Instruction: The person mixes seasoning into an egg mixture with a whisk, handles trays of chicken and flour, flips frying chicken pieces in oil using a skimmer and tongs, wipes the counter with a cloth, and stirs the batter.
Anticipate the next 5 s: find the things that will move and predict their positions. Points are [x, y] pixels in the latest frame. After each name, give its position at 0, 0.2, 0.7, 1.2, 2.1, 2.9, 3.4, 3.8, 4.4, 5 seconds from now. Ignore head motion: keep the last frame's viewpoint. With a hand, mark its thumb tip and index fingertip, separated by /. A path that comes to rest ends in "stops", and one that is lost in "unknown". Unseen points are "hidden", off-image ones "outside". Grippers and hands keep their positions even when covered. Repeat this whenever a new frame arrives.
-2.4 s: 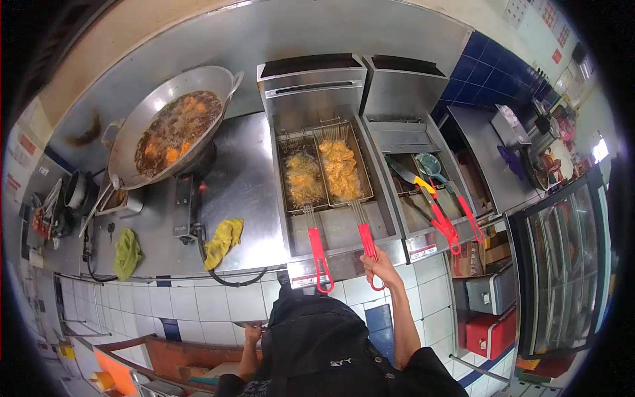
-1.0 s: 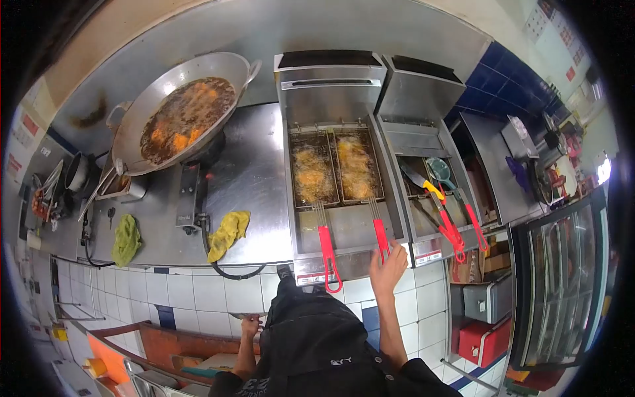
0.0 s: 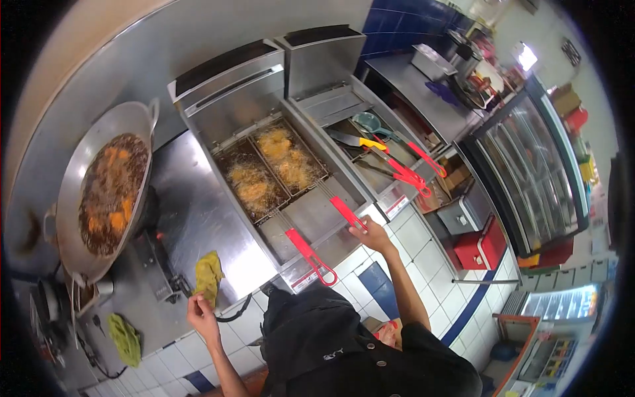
red-handled metal tongs: [387, 159] [387, 159] [389, 128] [381, 153] [287, 158] [282, 162] [308, 176] [300, 183] [312, 178] [274, 146]
battered chicken pieces: [286, 159] [286, 159] [286, 159] [286, 159] [292, 160] [287, 157] [291, 153] [287, 157] [299, 153] [285, 161]
left hand: [198, 297]/[202, 296] [220, 261]/[224, 260] [373, 192]/[372, 191] [366, 167]/[378, 173] [279, 165]/[272, 166] [284, 170]/[277, 173] [309, 181]/[302, 201] [306, 189]/[296, 200] [317, 178]/[300, 181] [280, 150]/[270, 152]
right hand: [351, 229]/[360, 224] [378, 185]/[382, 185] [394, 138]/[395, 141] [395, 201]/[396, 193] [352, 231]/[356, 235] [359, 222]/[362, 226] [357, 225]/[355, 230] [359, 221]/[361, 225] stops

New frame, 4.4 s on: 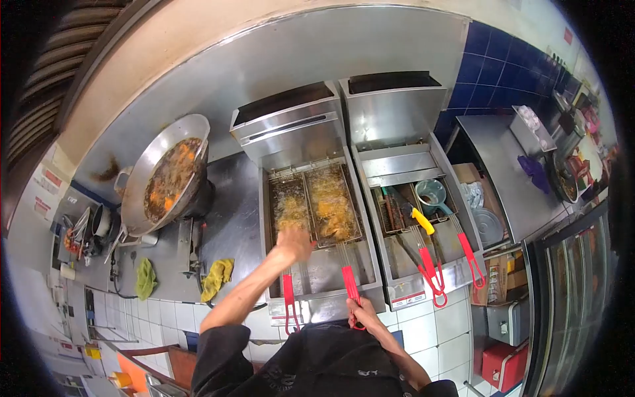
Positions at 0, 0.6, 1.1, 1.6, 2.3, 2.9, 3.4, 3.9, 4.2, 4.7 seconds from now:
red-handled metal tongs: [315, 242] [317, 193] [319, 188] [323, 183] [326, 193] [308, 208] [393, 254] [420, 264] [420, 264] hidden
left hand: [314, 245]/[300, 241] [317, 200]/[310, 198] [319, 193]/[310, 189] [319, 193]/[315, 192] [321, 202]/[313, 197] [302, 220]/[290, 220] [391, 266]/[379, 264] [424, 351]/[434, 329] [280, 360]/[284, 342] [142, 343]/[149, 326]
right hand: [347, 301]/[350, 306] [342, 299]/[342, 307] [338, 303]/[339, 309] [344, 303]/[345, 310] [339, 302]/[340, 306] [341, 304]/[341, 308] [374, 312]/[375, 309] [376, 330]/[375, 327] [306, 317]/[305, 316] [159, 331]/[158, 315]

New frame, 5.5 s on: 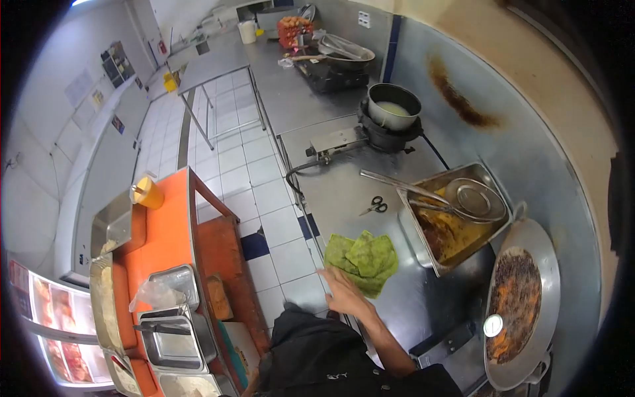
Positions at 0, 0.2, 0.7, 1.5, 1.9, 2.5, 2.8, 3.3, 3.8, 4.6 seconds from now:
green cloth: [362, 261] [362, 261] [362, 261] [362, 261] [366, 265] [333, 211] [299, 133] [308, 89] [310, 108] [295, 119]
left hand: [259, 357]/[259, 358] [257, 347]/[258, 349] [220, 197]/[222, 199] [235, 164]/[235, 168] [257, 124]/[258, 128] [308, 108]/[320, 109] [292, 79]/[300, 79] [301, 49]/[304, 53] [270, 81]/[278, 80] [280, 85]/[289, 81]
right hand: [326, 284]/[324, 272] [313, 230]/[312, 221] [385, 118]/[389, 121] [314, 97]/[319, 92] [355, 208]/[360, 215] [318, 154]/[321, 161] [309, 90]/[311, 93] [308, 85]/[310, 88] [284, 108]/[288, 101] [295, 108]/[308, 105]

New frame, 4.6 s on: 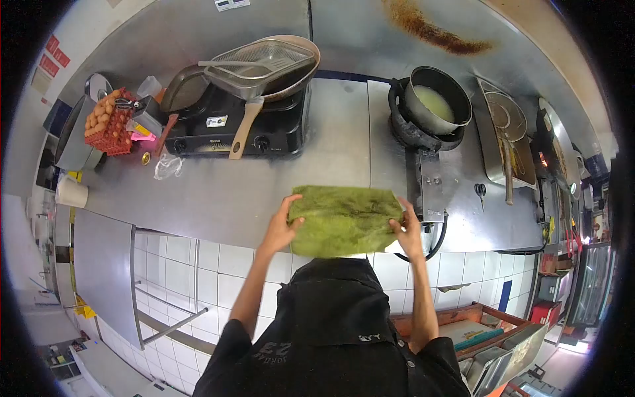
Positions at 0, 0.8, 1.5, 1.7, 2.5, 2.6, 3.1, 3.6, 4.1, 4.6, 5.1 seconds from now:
green cloth: [344, 219] [364, 170] [406, 81] [396, 86] [326, 25] [264, 24] [98, 138] [161, 97] [230, 76] [209, 84] [329, 159]
metal pot of pale liquid: [438, 100] [438, 100] [438, 100] [435, 101] [404, 35] [351, 25] [117, 119] [186, 83] [265, 61] stops
tan frying pan with wooden handle: [273, 70] [273, 70] [273, 70] [273, 70] [273, 70] [273, 70] [272, 70] [386, 68] [448, 100] [447, 99] [455, 101]
steel strainer tray with spatula: [259, 66] [259, 66] [259, 66] [259, 66] [259, 66] [259, 67] [261, 67] [378, 66] [443, 95] [444, 95] [450, 97]
left hand: [303, 221]/[299, 199] [360, 177]/[353, 172] [420, 71]/[412, 72] [412, 86]/[398, 85] [355, 26]/[339, 26] [282, 24]/[275, 25] [91, 143]/[95, 136] [152, 101]/[157, 97] [231, 71]/[233, 71] [224, 65]/[216, 77] [411, 80]/[397, 82]
right hand: [392, 223]/[400, 202] [382, 181]/[383, 178] [454, 235]/[453, 232] [462, 239]/[459, 238] [401, 199]/[397, 199] [348, 180]/[344, 183] [249, 125]/[255, 130] [373, 139]/[374, 149] [440, 155]/[443, 163] [436, 155]/[434, 159] [449, 171]/[442, 172]

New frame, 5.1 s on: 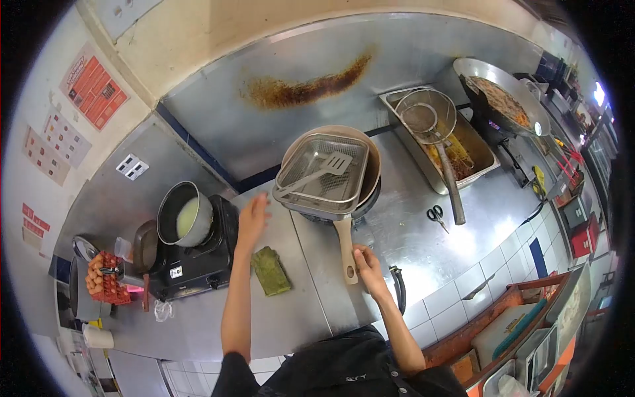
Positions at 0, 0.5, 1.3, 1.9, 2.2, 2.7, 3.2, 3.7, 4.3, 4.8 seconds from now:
tan frying pan with wooden handle: [331, 173] [355, 176] [308, 183] [325, 180] [335, 175] [335, 172] [329, 171] stops
steel strainer tray with spatula: [322, 175] [306, 190] [216, 328] stops
left hand: [266, 197]/[266, 197] [271, 223]/[272, 211] [206, 353]/[201, 345] [297, 299]/[301, 293] [339, 246]/[352, 242] [345, 253]/[356, 250] [299, 329]/[302, 325] [249, 371]/[250, 364] outside [165, 370]/[164, 366]
right hand: [356, 251]/[354, 252] [386, 282]/[386, 283] [341, 248]/[334, 251] [385, 291]/[379, 295] [384, 294]/[387, 299] [384, 293]/[381, 296] [381, 295]/[381, 296] [382, 292]/[386, 286] [383, 293]/[383, 299] [382, 301]/[387, 291]

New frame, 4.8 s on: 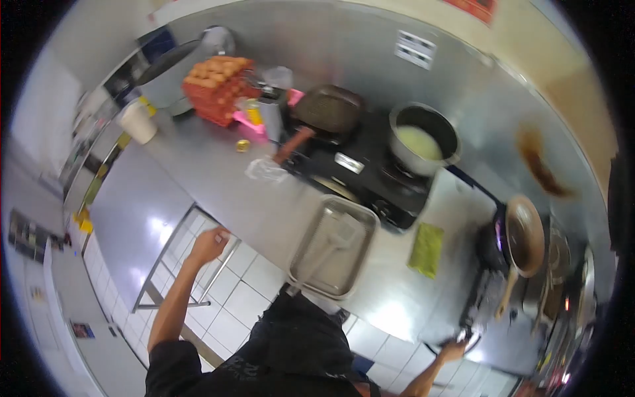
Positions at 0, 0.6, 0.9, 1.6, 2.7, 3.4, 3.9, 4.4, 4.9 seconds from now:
green cloth: [427, 249] [427, 249] [427, 249] [427, 249] [384, 369] outside stops
clear plastic jug of oil: [277, 80] [277, 80] [277, 80] [267, 61] [426, 287] [439, 291] stops
left hand: [226, 240]/[227, 234] [245, 77]/[249, 76] [263, 81]/[272, 88] [272, 64]/[274, 71] [422, 272]/[407, 281] [477, 307]/[468, 293] outside outside outside
right hand: [461, 340]/[470, 336] [370, 345]/[377, 345] [354, 350]/[358, 352] [325, 363]/[322, 364] [383, 391]/[384, 388] outside outside outside outside

